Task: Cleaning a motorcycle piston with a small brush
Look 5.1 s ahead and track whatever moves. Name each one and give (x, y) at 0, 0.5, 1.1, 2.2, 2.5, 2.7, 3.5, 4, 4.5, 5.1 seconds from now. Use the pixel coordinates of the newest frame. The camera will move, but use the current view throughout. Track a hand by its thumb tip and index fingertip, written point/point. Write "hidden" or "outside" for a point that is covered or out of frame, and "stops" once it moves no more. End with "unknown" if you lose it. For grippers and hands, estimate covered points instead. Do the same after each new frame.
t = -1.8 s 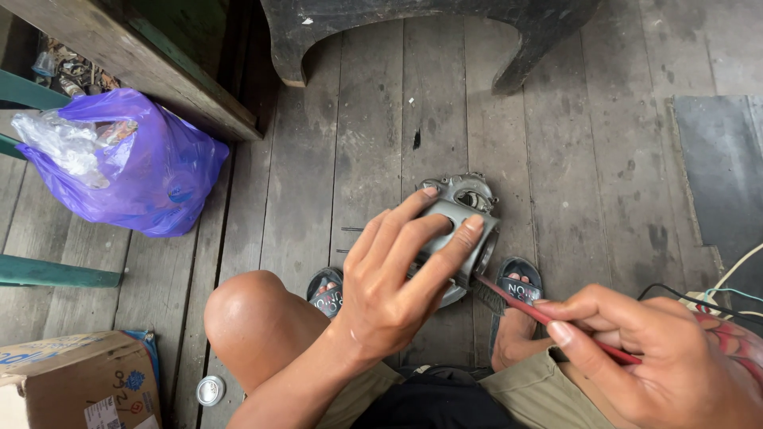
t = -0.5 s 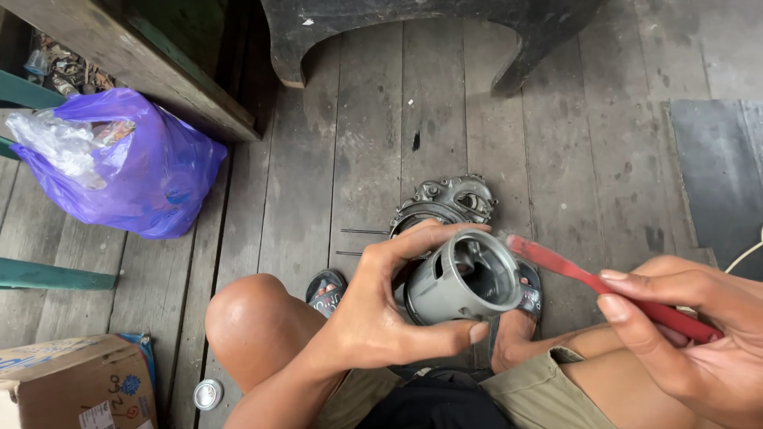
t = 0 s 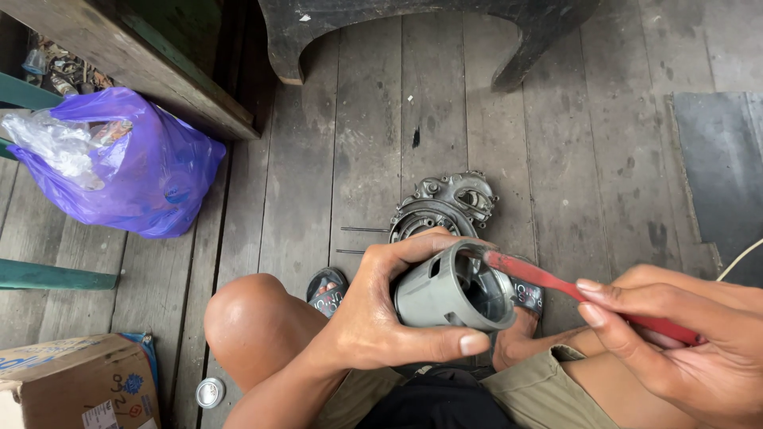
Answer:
grey metal piston: (453, 290) (456, 285) (468, 334) (460, 266) (461, 257) (459, 256) (474, 252) (452, 262) (474, 306) (459, 255)
small red-handled brush: (587, 293) (587, 289) (575, 302) (569, 311) (614, 311) (586, 307) (582, 312) (609, 284) (639, 298) (595, 305)
left hand: (482, 343)/(493, 261) (494, 332)/(485, 247) (471, 340)/(521, 302) (465, 304)/(491, 243) (461, 281)/(463, 230) (454, 280)/(481, 240) (490, 262)/(517, 244) (457, 304)/(444, 250) (419, 348)/(457, 308) (497, 298)/(444, 207)
right hand: (585, 306)/(581, 291) (585, 297)/(586, 288) (572, 310)/(570, 296) (563, 323)/(554, 306) (613, 318)/(602, 295) (594, 304)/(583, 282) (577, 326)/(556, 307) (607, 294)/(596, 269) (661, 323)/(664, 274) (627, 323)/(614, 280)

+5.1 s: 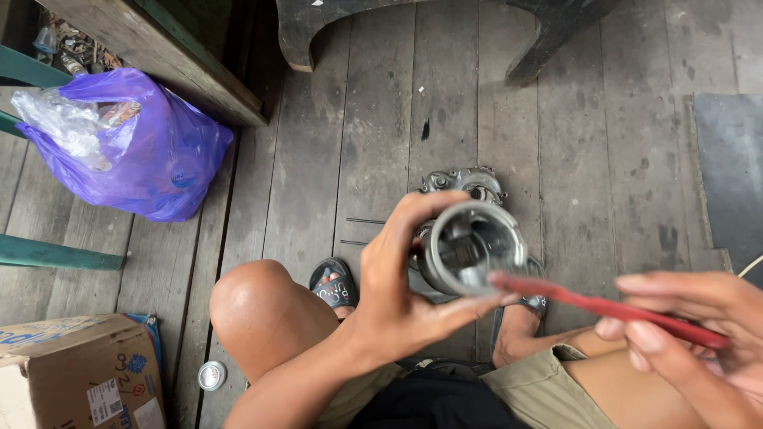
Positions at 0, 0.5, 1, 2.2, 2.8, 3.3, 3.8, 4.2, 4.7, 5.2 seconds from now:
grey metal piston: (471, 250) (475, 249) (465, 242) (466, 244) (462, 246) (468, 247) (464, 256) (461, 258) (467, 239) (473, 229)
small red-handled brush: (606, 307) (593, 292) (576, 286) (552, 292) (532, 298) (562, 278) (530, 311) (560, 270) (566, 264) (539, 285)
left hand: (508, 296)/(458, 201) (512, 300)/(489, 200) (502, 279)/(456, 179) (486, 269)/(445, 192) (481, 278)/(453, 195) (455, 246)/(469, 239) (440, 222)/(488, 246) (435, 207)/(502, 250) (442, 210)/(474, 239) (459, 225)/(477, 210)
right hand: (638, 327)/(626, 283) (599, 301)/(592, 275) (582, 296)/(567, 282) (550, 292)/(565, 322) (530, 307)/(533, 301) (564, 287)/(572, 299) (527, 314)/(534, 323) (574, 279)/(565, 275) (586, 259)/(559, 250) (548, 286)/(523, 258)

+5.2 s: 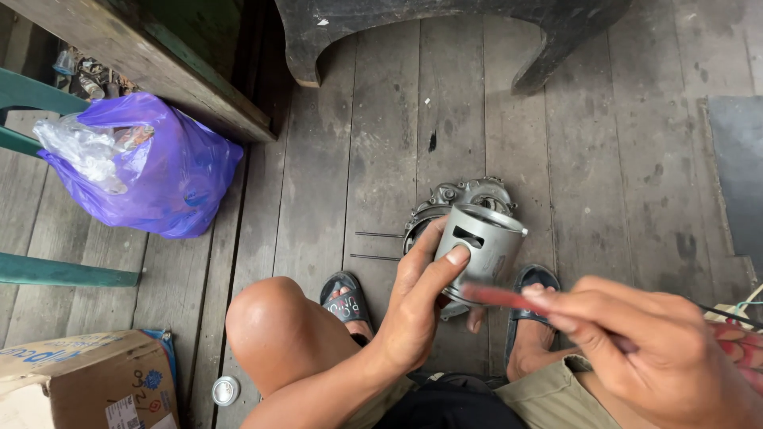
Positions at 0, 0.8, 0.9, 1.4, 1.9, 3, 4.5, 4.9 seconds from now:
grey metal piston: (479, 253) (464, 262) (465, 266) (470, 263) (474, 258) (458, 260) (469, 273) (492, 300)
small red-handled brush: (548, 310) (578, 321) (575, 318) (557, 315) (548, 316) (578, 306) (558, 285) (558, 292)
left hand: (465, 250)/(483, 232) (435, 259)/(470, 229) (446, 268)/(480, 228) (470, 293)/(460, 213) (443, 262)/(475, 222) (432, 260)/(485, 245) (509, 301)/(468, 218) (516, 315)/(495, 246)
right hand: (558, 311)/(531, 283) (585, 325)/(572, 310) (577, 323)/(568, 309) (555, 322)/(556, 310) (551, 322)/(550, 306) (580, 307)/(568, 302) (552, 285)/(558, 281) (542, 296)/(551, 289)

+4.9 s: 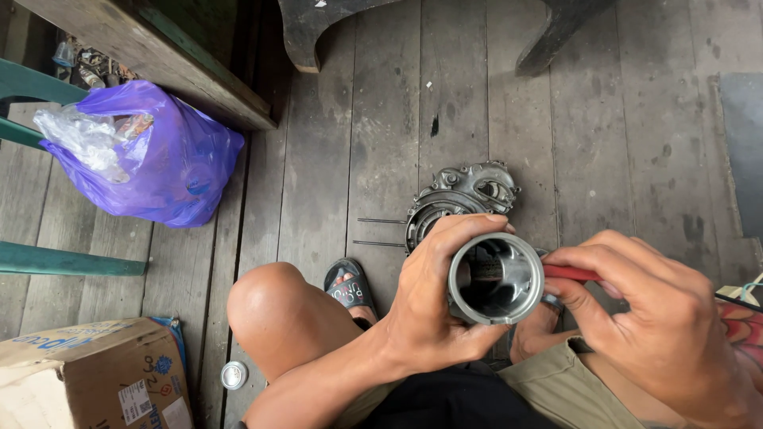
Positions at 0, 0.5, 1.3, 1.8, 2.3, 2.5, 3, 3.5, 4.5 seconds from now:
grey metal piston: (492, 279) (390, 238) (442, 250) (456, 227) (451, 237) (463, 248) (482, 275) (472, 255) (436, 242)
small red-handled brush: (560, 272) (643, 249) (556, 288) (549, 251) (563, 268) (565, 275) (579, 284) (567, 267) (562, 280)
left hand: (516, 294)/(495, 225) (435, 272)/(391, 177) (467, 268)/(406, 232) (470, 243)/(434, 235) (479, 265)/(434, 195) (495, 274)/(444, 210) (490, 307)/(482, 275) (482, 283)/(460, 250) (395, 252)/(459, 238)
right hand: (544, 276)/(553, 269) (637, 252)/(628, 243) (558, 295)/(553, 309) (552, 255)/(547, 275) (566, 278)/(556, 284) (566, 284)/(558, 290) (588, 290)/(574, 312) (571, 273)/(566, 300) (560, 287)/(561, 305)

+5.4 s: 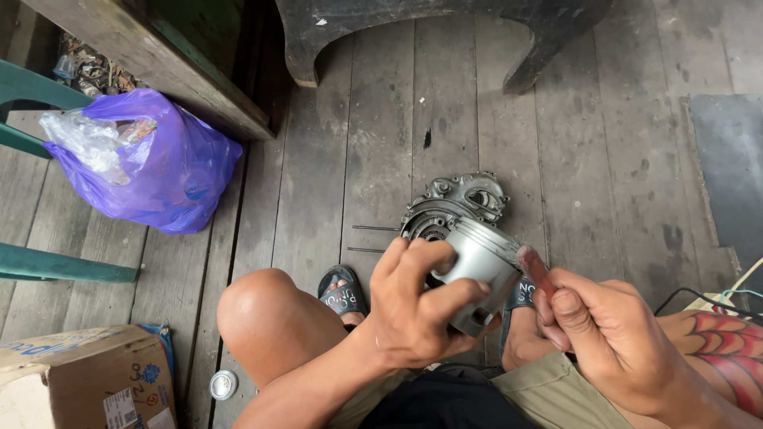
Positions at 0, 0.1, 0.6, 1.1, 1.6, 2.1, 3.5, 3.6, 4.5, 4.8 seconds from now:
grey metal piston: (473, 275) (477, 276) (462, 265) (428, 244) (434, 250) (478, 267) (449, 250) (455, 254) (500, 275) (484, 264)
small red-handled brush: (556, 294) (556, 292) (549, 287) (543, 290) (545, 290) (567, 289) (552, 285) (557, 287) (575, 281) (576, 276)
left hand: (498, 317)/(477, 279) (479, 314)/(494, 289) (476, 289)/(442, 260) (447, 276)/(393, 224) (457, 282)/(400, 241) (472, 294)/(498, 289) (467, 276)/(421, 230) (471, 282)/(434, 243) (514, 298)/(540, 305) (504, 294)/(515, 288)
right hand: (559, 298)/(555, 331) (561, 295)/(557, 332) (556, 286)/(561, 331) (542, 292)/(555, 330) (548, 292)/(548, 328) (571, 290)/(569, 331) (555, 283)/(559, 324) (560, 288)/(565, 328) (584, 279)/(580, 328) (586, 280)/(576, 329)

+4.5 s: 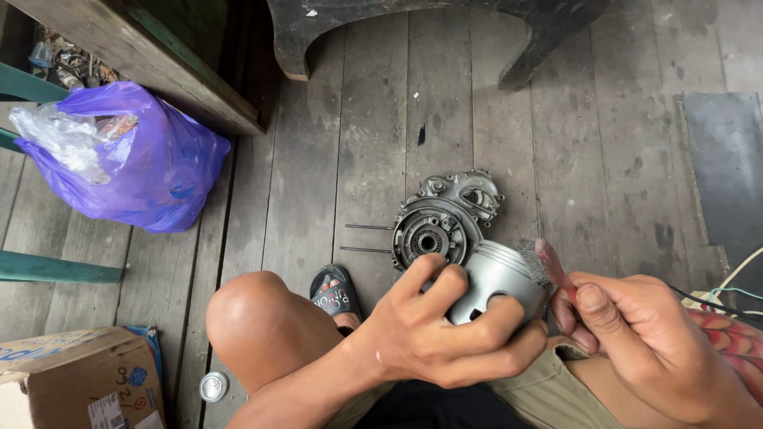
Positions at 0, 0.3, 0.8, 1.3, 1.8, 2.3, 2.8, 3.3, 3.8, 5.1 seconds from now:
grey metal piston: (496, 293) (480, 281) (432, 275) (492, 304) (438, 270) (475, 288) (478, 282) (436, 265) (461, 275) (446, 258)
small red-handled brush: (572, 293) (573, 289) (548, 295) (568, 285) (549, 303) (567, 306) (570, 305) (544, 306) (557, 308) (569, 291)
left hand: (511, 319)/(538, 326) (500, 312)/(512, 307) (459, 304)/(402, 271) (486, 361)/(510, 318) (465, 300)/(407, 260) (492, 310)/(504, 319) (499, 311)/(513, 317) (458, 301)/(394, 248) (477, 310)/(434, 270) (425, 279)/(443, 222)
right hand: (581, 293)/(576, 341) (584, 293)/(572, 341) (554, 299)/(553, 336) (574, 287)/(525, 278) (551, 302)/(566, 348) (574, 309)/(576, 351) (577, 304)/(584, 357) (551, 308)/(568, 359) (563, 311)/(571, 357) (572, 298)/(558, 301)

